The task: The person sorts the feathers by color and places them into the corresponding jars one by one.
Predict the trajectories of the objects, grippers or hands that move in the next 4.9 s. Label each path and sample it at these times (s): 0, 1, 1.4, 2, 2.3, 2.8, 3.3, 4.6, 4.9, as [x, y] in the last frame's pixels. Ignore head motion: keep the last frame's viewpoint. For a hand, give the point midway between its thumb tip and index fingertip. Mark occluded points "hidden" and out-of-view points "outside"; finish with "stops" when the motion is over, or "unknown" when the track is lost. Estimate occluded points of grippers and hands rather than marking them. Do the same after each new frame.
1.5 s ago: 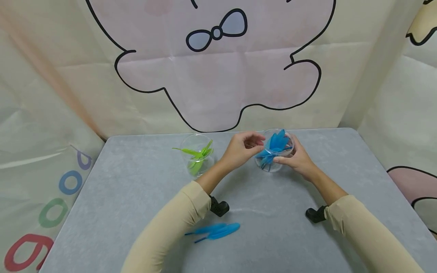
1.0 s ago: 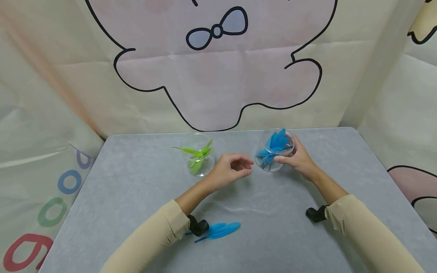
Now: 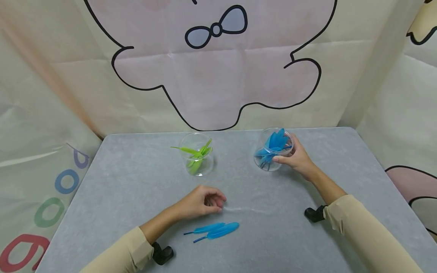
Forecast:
blue feather: [207, 228] [214, 228] [215, 227] [229, 205] [239, 194] [252, 168] [267, 153] [281, 136] [280, 138]
left hand: [227, 208] [222, 227] [222, 228] [235, 205] [245, 193] [263, 163] [279, 144] [291, 121] [288, 127]

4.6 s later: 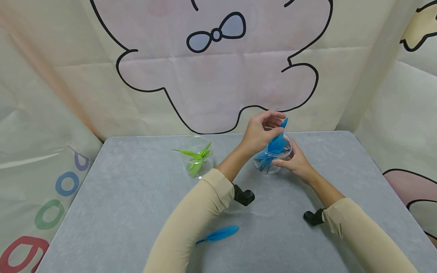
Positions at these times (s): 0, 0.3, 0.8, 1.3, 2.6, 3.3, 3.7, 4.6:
blue feather: [279, 136] [277, 139] [274, 144] hidden hidden hidden hidden hidden
blue feather: [219, 234] [219, 234] [219, 234] [219, 234] [219, 234] [222, 240] [220, 241] [230, 222]
left hand: [289, 123] [286, 129] [280, 134] [272, 150] [249, 223] [245, 236] [245, 236] [253, 213]

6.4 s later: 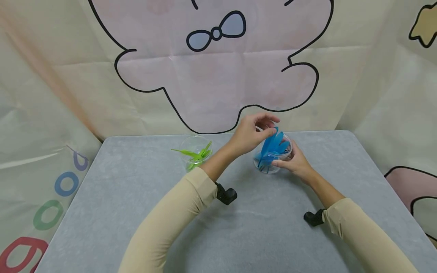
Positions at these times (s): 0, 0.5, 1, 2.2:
blue feather: [268, 146] [271, 126] [271, 123] [265, 151]
left hand: [281, 126] [282, 105] [281, 104] [275, 135]

